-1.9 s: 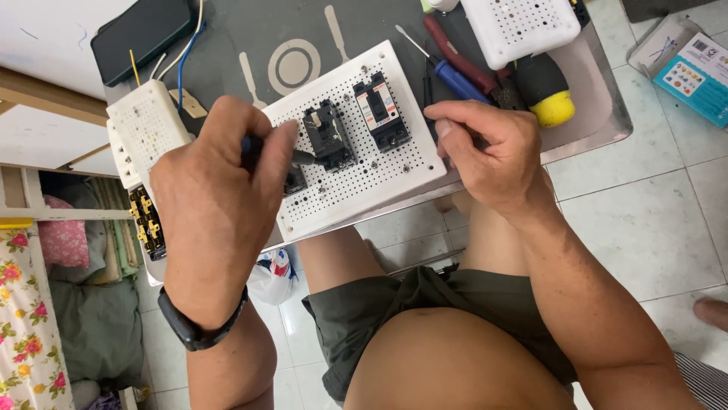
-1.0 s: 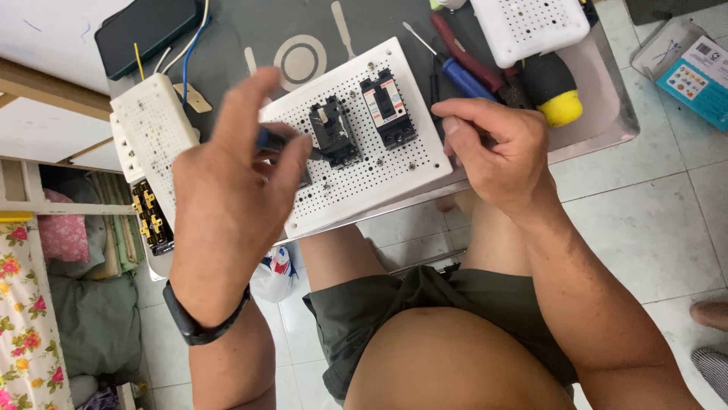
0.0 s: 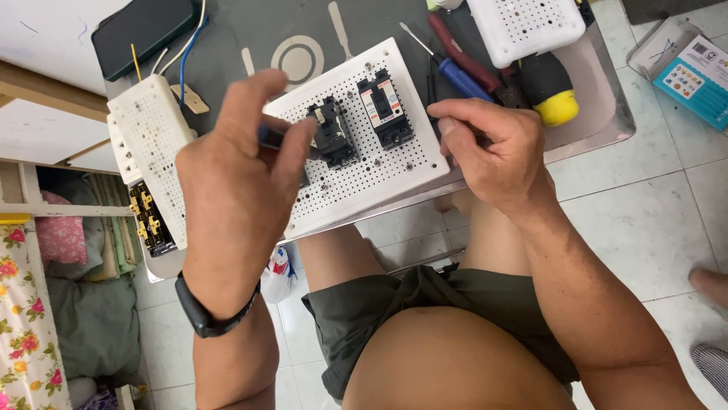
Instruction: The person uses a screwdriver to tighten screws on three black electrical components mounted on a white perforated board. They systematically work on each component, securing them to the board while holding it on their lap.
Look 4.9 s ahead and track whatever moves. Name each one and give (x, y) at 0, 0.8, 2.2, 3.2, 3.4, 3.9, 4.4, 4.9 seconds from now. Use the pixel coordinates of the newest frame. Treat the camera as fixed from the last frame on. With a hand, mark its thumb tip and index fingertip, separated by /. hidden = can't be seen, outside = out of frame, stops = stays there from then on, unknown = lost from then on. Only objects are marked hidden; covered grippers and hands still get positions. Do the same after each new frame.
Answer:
blue-handled screwdriver with dark shaft: (280, 141) (273, 148) (276, 143) (284, 142) (284, 138) (296, 151) (273, 140) (278, 140)
left hand: (310, 124)/(287, 89) (292, 116)/(253, 147) (288, 118)/(267, 106) (286, 135)/(284, 104) (323, 127)/(282, 103) (316, 157)/(316, 109) (298, 114)/(267, 92) (295, 138)/(270, 85)

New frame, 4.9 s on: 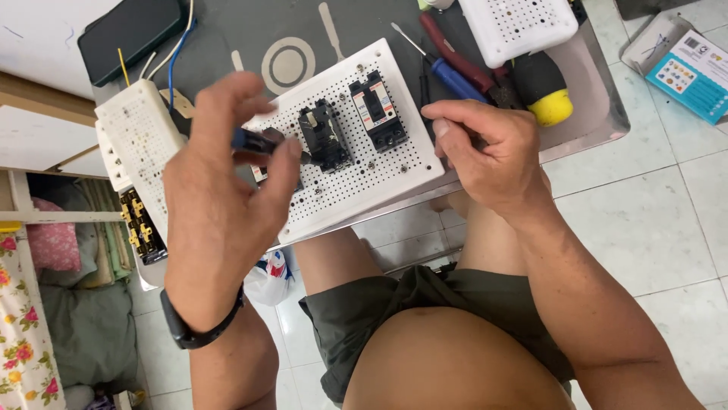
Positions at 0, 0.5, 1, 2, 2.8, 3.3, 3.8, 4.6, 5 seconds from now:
blue-handled screwdriver with dark shaft: (268, 146) (268, 149) (269, 144) (276, 145) (290, 126) (297, 122) (310, 112) hidden hidden
left hand: (287, 144)/(260, 90) (263, 134)/(264, 115) (280, 132)/(267, 101) (317, 132)/(238, 42) (304, 192)/(240, 141) (245, 146)/(248, 112) outside/(252, 16) (320, 186)/(258, 125) (316, 187)/(263, 127)
right hand: (444, 121)/(426, 113) (441, 122)/(422, 114) (441, 122)/(422, 114) (302, 151)/(330, 166) (270, 149)/(282, 152) (301, 120)/(302, 130) (280, 117)/(307, 123) (274, 125)/(312, 122) (276, 128)/(277, 129)

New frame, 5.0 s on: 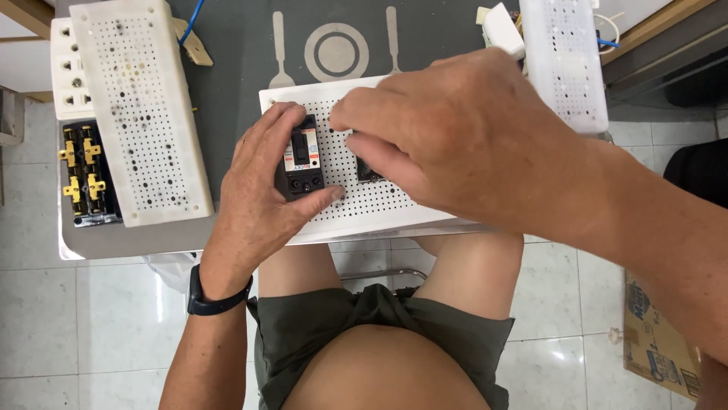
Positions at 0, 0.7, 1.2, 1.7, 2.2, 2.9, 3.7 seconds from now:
left hand: (341, 193)/(302, 111) (340, 192)/(302, 110) (318, 180)/(297, 114) (316, 174)/(298, 114) stops
right hand: (356, 128)/(361, 130) (352, 141)/(376, 148) (364, 156)/(303, 123) (355, 135)/(322, 126) (340, 152)/(341, 127) (327, 156)/(346, 115) (348, 124)/(335, 113)

